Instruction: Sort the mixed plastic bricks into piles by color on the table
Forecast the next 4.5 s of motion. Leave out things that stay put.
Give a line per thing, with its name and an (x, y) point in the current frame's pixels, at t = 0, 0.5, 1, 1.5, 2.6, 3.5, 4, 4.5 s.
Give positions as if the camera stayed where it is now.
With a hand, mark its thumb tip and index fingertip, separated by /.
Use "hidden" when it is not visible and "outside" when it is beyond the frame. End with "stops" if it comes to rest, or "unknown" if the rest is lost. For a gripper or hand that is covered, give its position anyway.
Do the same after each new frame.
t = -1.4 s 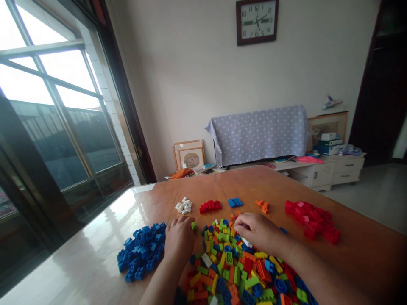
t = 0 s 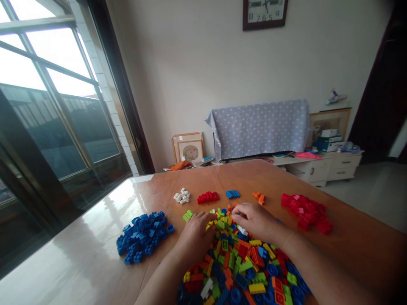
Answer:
lime green brick: hidden hidden hidden hidden hidden (210, 219) (210, 220) (201, 218)
left hand: (212, 227)/(219, 221) (214, 237)/(222, 231) (208, 227)/(214, 226) (208, 231)/(217, 228) (171, 199)/(174, 205) (168, 200)/(172, 204) stops
right hand: (235, 216)/(235, 221) (237, 219)/(234, 221) (226, 230)/(221, 227) (229, 226)/(229, 229) (228, 224)/(230, 227) (221, 226)/(224, 226) (223, 227)/(222, 223) (207, 215)/(206, 214)

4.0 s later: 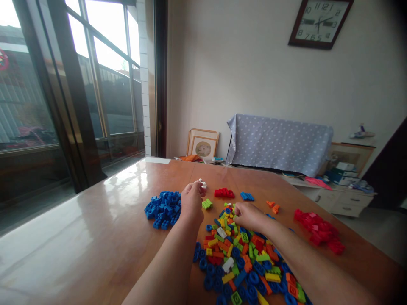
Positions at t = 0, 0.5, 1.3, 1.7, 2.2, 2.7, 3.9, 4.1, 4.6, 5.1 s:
lime green brick: (233, 210) (224, 207) (211, 201) (210, 202) (210, 202) (210, 202) (210, 202) hidden hidden hidden
left hand: (202, 183)/(202, 186) (201, 183)/(202, 186) (201, 183)/(201, 186) (201, 184)/(202, 187) (202, 184)/(202, 187) (201, 184)/(202, 188) (205, 184)/(204, 189) (210, 186)/(209, 190) (254, 211)/(247, 216) (290, 266)/(282, 244)
right hand: (239, 220)/(238, 217) (226, 206)/(225, 206) (215, 203)/(211, 199) (227, 209)/(227, 210) (232, 215)/(231, 213) (233, 215)/(237, 217) (280, 208)/(276, 212) (323, 247)/(318, 250) (316, 258)/(318, 254) (313, 256)/(316, 251)

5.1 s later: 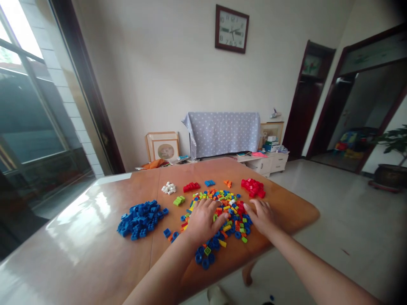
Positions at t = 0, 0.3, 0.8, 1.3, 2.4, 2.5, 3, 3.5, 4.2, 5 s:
pile of mixed plastic bricks: (221, 220) (214, 218) (212, 212) (212, 207) (212, 201) (213, 202) (209, 206) stops
left hand: (228, 217)/(225, 207) (223, 279)/(217, 226) (222, 248)/(214, 212) (222, 229)/(214, 202) (212, 206)/(215, 201) (210, 204)/(214, 201) (207, 204)/(211, 200) (203, 199)/(205, 197) (173, 212)/(175, 211) (156, 204)/(155, 204)
right hand: (247, 206)/(250, 203) (243, 216)/(243, 204) (224, 240)/(218, 208) (220, 221)/(214, 201) (218, 205)/(214, 198) (219, 201)/(215, 196) (218, 180)/(214, 181) (210, 194)/(215, 200) stops

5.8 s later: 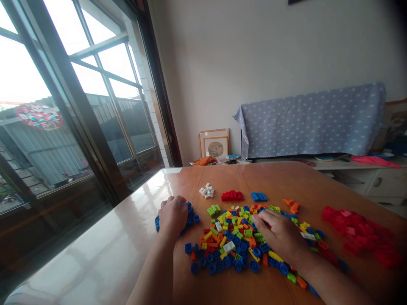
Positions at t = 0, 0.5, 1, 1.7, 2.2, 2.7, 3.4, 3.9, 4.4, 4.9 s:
left hand: (183, 205)/(185, 203) (201, 216)/(204, 214) (199, 214)/(204, 214) (214, 220)/(219, 218) (225, 219)/(225, 220) (233, 228)/(232, 223) (225, 219)/(226, 218) (226, 213)/(226, 216) (227, 211)/(229, 207) unknown
right hand: (255, 219)/(267, 231) (255, 219)/(266, 231) (255, 219)/(265, 231) (255, 219)/(265, 231) (255, 217)/(266, 230) (255, 217)/(266, 230) (279, 200)/(284, 214) (319, 189)/(315, 201) (314, 189)/(307, 198) (308, 189)/(304, 198)

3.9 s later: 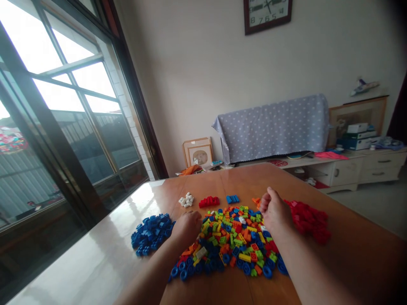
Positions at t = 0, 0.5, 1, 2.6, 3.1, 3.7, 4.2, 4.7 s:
small white brick: (197, 235) (197, 235) (197, 235) (197, 235) (197, 235) (197, 235) (191, 217) (186, 201)
left hand: (199, 220)/(200, 223) (203, 218)/(205, 214) unknown
right hand: (269, 188)/(268, 198) (265, 188)/(262, 196) (262, 189)/(260, 196) (256, 190)/(256, 197) (256, 189)/(255, 197) (245, 194)/(246, 205) (241, 197)/(243, 208) (241, 198)/(242, 208)

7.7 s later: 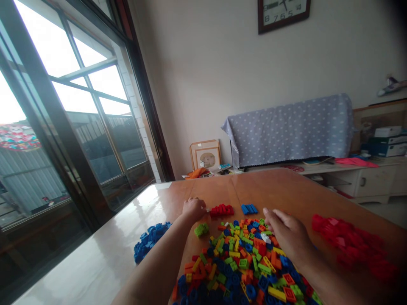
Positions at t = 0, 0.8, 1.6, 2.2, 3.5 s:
left hand: (205, 211)/(204, 208) (199, 210)/(198, 210) (202, 217)/(205, 216) (201, 238)/(203, 221) (206, 232)/(206, 222)

